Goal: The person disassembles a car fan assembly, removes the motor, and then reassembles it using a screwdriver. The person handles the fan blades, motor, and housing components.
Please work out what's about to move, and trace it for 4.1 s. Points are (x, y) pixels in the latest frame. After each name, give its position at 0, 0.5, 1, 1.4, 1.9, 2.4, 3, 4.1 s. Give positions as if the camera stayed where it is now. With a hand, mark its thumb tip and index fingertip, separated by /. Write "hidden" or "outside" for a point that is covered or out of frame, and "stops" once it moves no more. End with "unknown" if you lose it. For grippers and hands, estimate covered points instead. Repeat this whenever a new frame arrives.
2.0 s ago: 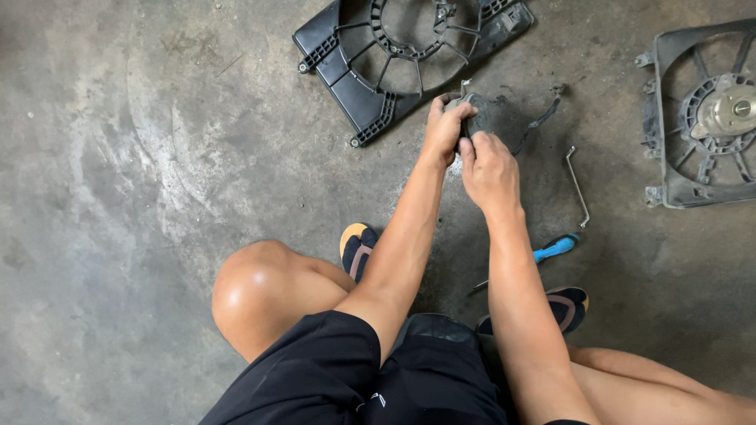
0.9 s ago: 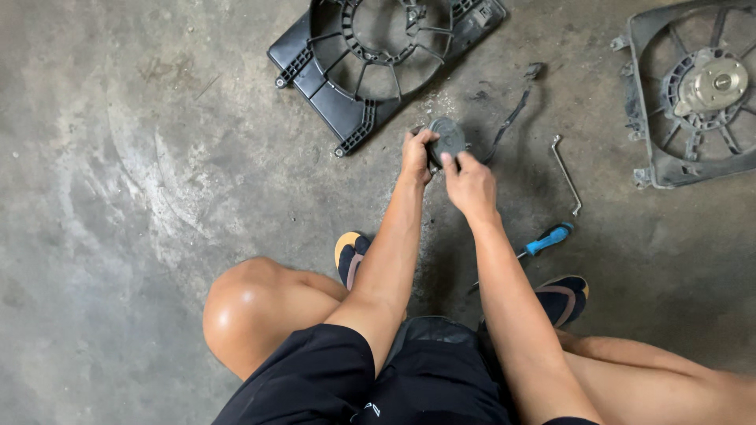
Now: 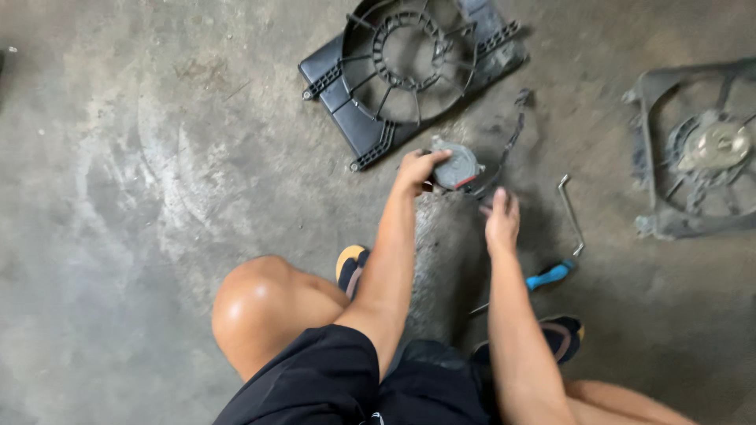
round grey fan motor with red label and cable: (455, 166) (399, 38) (419, 41) (412, 41) (415, 39) (413, 39) (408, 37) (410, 54)
left hand: (451, 148)/(441, 151) (379, 20)/(383, 35) (415, 16)/(387, 35) (414, 41)/(382, 34) (413, 61)/(415, 59) (417, 55)/(418, 57) outside/(463, 0) (407, 15)/(394, 12)
right hand: (504, 183)/(503, 180) (467, 210)/(489, 197) (449, 230)/(488, 197) (453, 225)/(486, 198) (447, 227)/(492, 197) (437, 229)/(488, 196) (439, 225)/(488, 185) (442, 238)/(486, 200)

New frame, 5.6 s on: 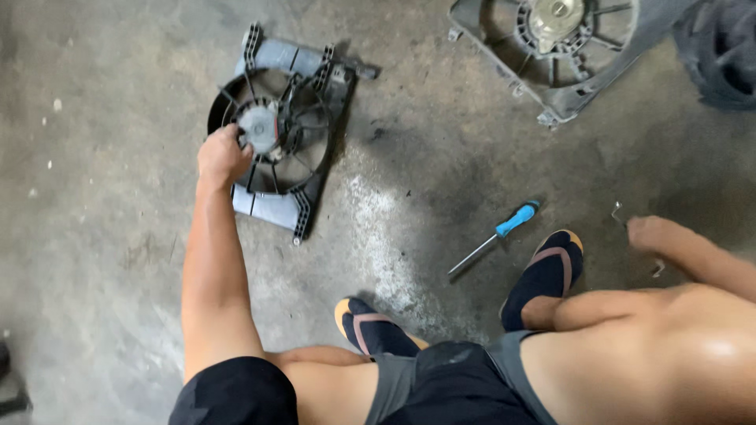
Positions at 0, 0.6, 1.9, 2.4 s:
dusty fan shroud with motor and blue-taped wire: (555, 24) (555, 24) outside (462, 102)
silver offset ring wrench: (638, 240) (613, 221) stops
left hand: (251, 146)/(239, 134) (286, 159)/(276, 150) (331, 150)/(333, 149) (374, 141)/(405, 155)
right hand: (629, 254)/(637, 242) (559, 110)/(583, 86) outside (600, 71)/(600, 70)

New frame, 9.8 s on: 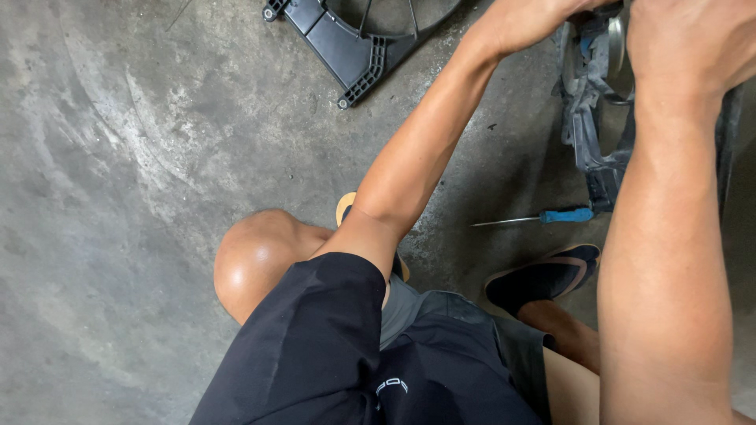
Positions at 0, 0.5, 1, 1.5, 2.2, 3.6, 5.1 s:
dusty fan shroud with motor and blue-taped wire: (605, 89) (603, 100) (609, 112) (610, 111) (631, 76) (661, 89) (661, 77)
right hand: outside (669, 14)/(685, 12) (660, 34)/(666, 23) (659, 28)/(655, 1) (638, 9)/outside (638, 55)/outside (676, 35)/outside

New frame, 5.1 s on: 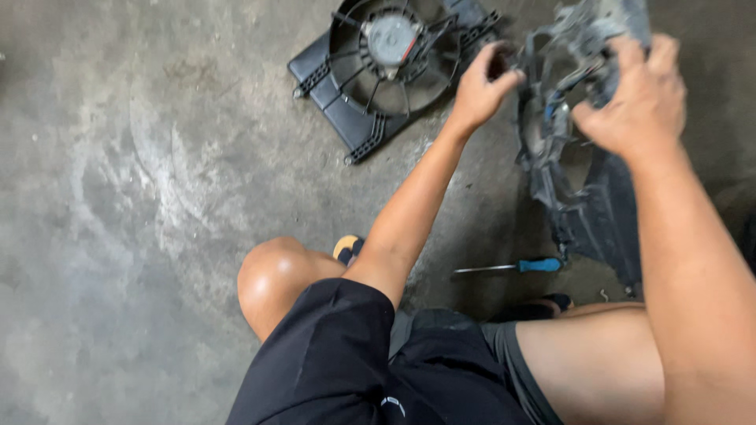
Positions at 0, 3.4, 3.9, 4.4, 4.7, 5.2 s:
dusty fan shroud with motor and blue-taped wire: (579, 136) hidden hidden (583, 173) (603, 157) (590, 155)
blue-handled screwdriver: (519, 266) (519, 266) (562, 280) (594, 273) (595, 261) (591, 258)
right hand: (583, 109)/(617, 54) (552, 261)/(566, 248) (592, 293)/(578, 275) (619, 288)/(611, 270) (612, 270)/(609, 257) (629, 226)/(639, 217)

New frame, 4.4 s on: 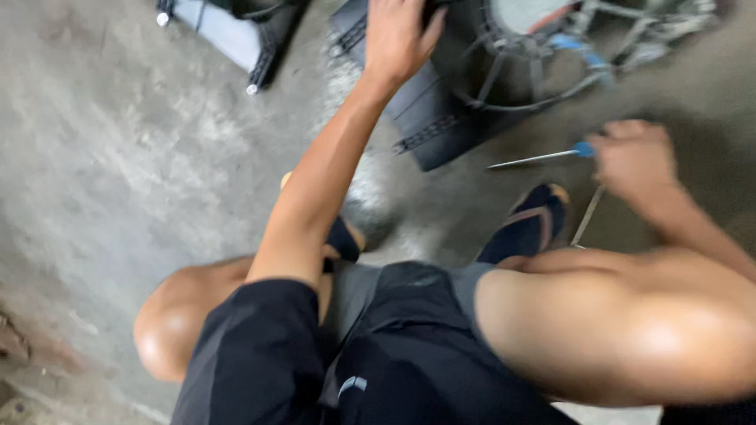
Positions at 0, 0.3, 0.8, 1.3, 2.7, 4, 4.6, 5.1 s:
dusty fan shroud with motor and blue-taped wire: (526, 18) outside outside outside outside outside outside outside
blue-handled screwdriver: (575, 151) (570, 138) stops
left hand: (446, 27)/outside (543, 78)/(547, 38) (594, 66)/(606, 49) (593, 59)/(608, 42) (574, 68)/(591, 48) (586, 64)/(533, 11) (572, 61)/outside (562, 44)/outside
right hand: (603, 168)/(597, 144) (591, 148)/(588, 131) (607, 82)/(625, 65) (603, 82)/(623, 64) (599, 85)/(608, 83) (573, 63)/(604, 72) (608, 81)/(607, 77) (599, 74)/(600, 78)

